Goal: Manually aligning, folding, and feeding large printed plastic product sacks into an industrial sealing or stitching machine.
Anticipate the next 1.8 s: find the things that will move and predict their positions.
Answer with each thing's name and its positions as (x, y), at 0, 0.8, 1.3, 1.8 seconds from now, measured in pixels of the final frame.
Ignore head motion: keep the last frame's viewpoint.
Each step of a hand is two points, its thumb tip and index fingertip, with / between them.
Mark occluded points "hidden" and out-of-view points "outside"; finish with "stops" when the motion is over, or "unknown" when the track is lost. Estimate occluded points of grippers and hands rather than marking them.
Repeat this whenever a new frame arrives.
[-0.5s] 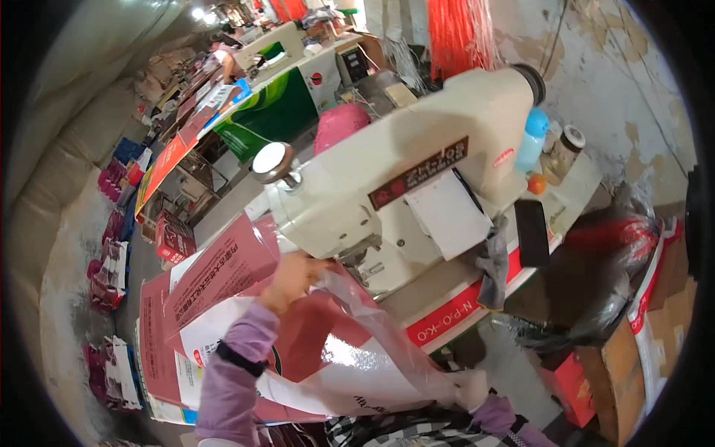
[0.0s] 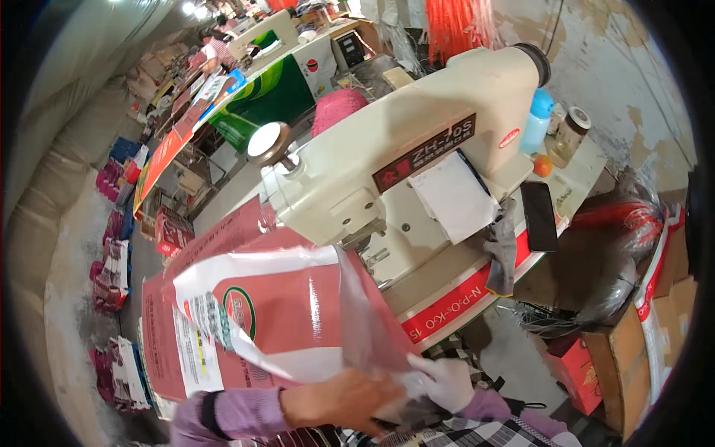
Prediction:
pink and white printed plastic sack: (288, 318) (272, 338) (287, 332) (280, 322)
left hand: (379, 417)/(392, 394) (381, 415)/(384, 408) (391, 433)/(391, 423) (415, 425)/(403, 423)
right hand: (417, 376)/(412, 358) (365, 367)/(365, 332) (398, 392)/(399, 353) (363, 291)/(360, 257)

